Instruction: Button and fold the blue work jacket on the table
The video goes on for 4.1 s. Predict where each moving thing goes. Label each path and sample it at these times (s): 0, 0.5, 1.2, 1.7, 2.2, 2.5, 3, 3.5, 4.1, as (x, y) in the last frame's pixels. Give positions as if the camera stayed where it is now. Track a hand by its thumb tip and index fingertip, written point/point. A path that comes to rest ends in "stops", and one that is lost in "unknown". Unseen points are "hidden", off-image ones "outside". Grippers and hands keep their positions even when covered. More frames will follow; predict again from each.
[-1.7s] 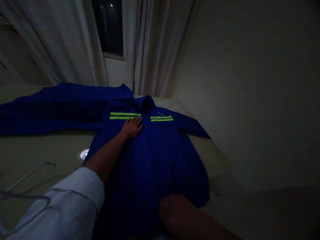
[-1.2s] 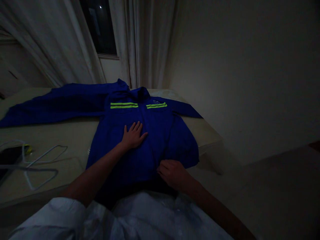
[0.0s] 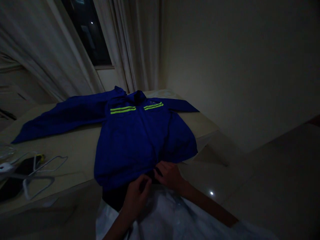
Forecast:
left hand: (153, 178)/(153, 182) (150, 169)/(149, 172) (153, 170)/(151, 175) (152, 170)/(150, 176) (148, 170)/(146, 177) (150, 169)/(145, 175) (153, 172)/(147, 175) (152, 172)/(146, 176) (153, 172)/(144, 178)
right hand: (155, 171)/(157, 170) (150, 170)/(157, 170) (153, 170)/(155, 170) (152, 169)/(156, 169) (155, 168)/(155, 170) (170, 162)/(173, 169) (164, 159)/(162, 150) (163, 153)/(161, 153) (164, 149)/(164, 149)

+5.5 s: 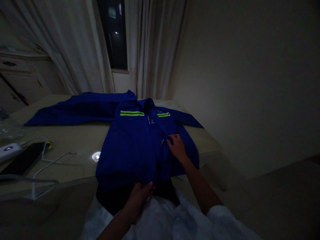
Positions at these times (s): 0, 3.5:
left hand: (154, 180)/(149, 183) (167, 184)/(165, 189)
right hand: (168, 141)/(167, 137) (151, 121)/(150, 123)

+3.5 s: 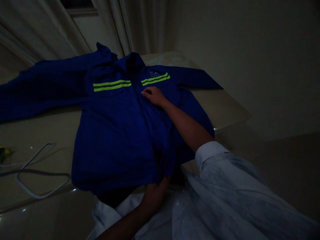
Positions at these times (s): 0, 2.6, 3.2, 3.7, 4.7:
blue work jacket with split chest stripes: (140, 120) (143, 117) (141, 112) (138, 114) (143, 114)
left hand: (172, 175)/(169, 177) (141, 130)/(147, 129) (126, 62)/(124, 60) unknown
right hand: (141, 92)/(142, 94) (140, 85)/(139, 84) (135, 90)/(135, 89) (146, 79)/(145, 72) (207, 77)/(216, 75)

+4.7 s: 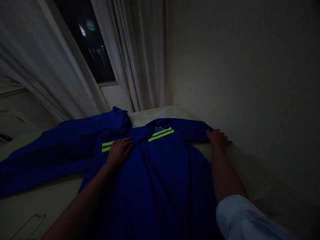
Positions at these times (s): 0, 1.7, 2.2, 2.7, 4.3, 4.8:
blue work jacket with split chest stripes: (147, 173) (140, 180) (141, 175) (142, 174) (131, 199) (129, 199)
right hand: (209, 129)/(216, 127) (154, 139)/(160, 134) (158, 127)/(159, 131) (168, 126)/(168, 120) (156, 232)/(147, 200) (191, 239)/(177, 206)

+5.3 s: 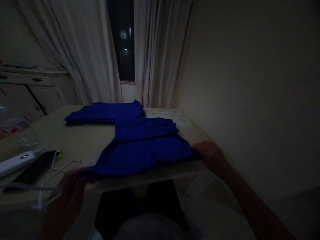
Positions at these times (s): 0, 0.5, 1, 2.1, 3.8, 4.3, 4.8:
blue work jacket with split chest stripes: (145, 147) (146, 132) (170, 146) (182, 122) (184, 118) stops
blue work jacket with full-width stripes and flap pockets: (106, 112) (106, 112) (106, 112) (106, 112) (145, 146) (149, 126) (148, 128)
left hand: (90, 163)/(90, 159) (113, 136)/(103, 134) (153, 191)/(156, 186) (134, 125)/(135, 123) (125, 127)/(119, 127) (120, 108)/(116, 106) (125, 120)/(123, 115)
right hand: (199, 152)/(188, 148) (159, 146)/(158, 133) (186, 134)/(184, 130) (187, 141)/(184, 135) (174, 143)/(175, 132) (184, 118)/(186, 110) (174, 129)/(173, 124)

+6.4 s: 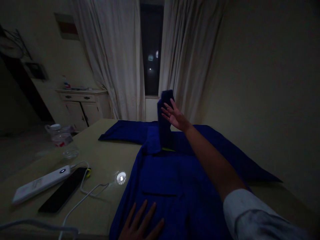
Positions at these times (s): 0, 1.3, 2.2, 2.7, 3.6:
blue work jacket with full-width stripes and flap pockets: (170, 183) (181, 183) (183, 185) stops
left hand: (155, 233)/(165, 219) outside/(164, 215) outside outside (184, 235)/(187, 212)
right hand: (168, 110)/(168, 103) (244, 146)/(241, 147) outside outside/(196, 234) (208, 207)/(202, 199)

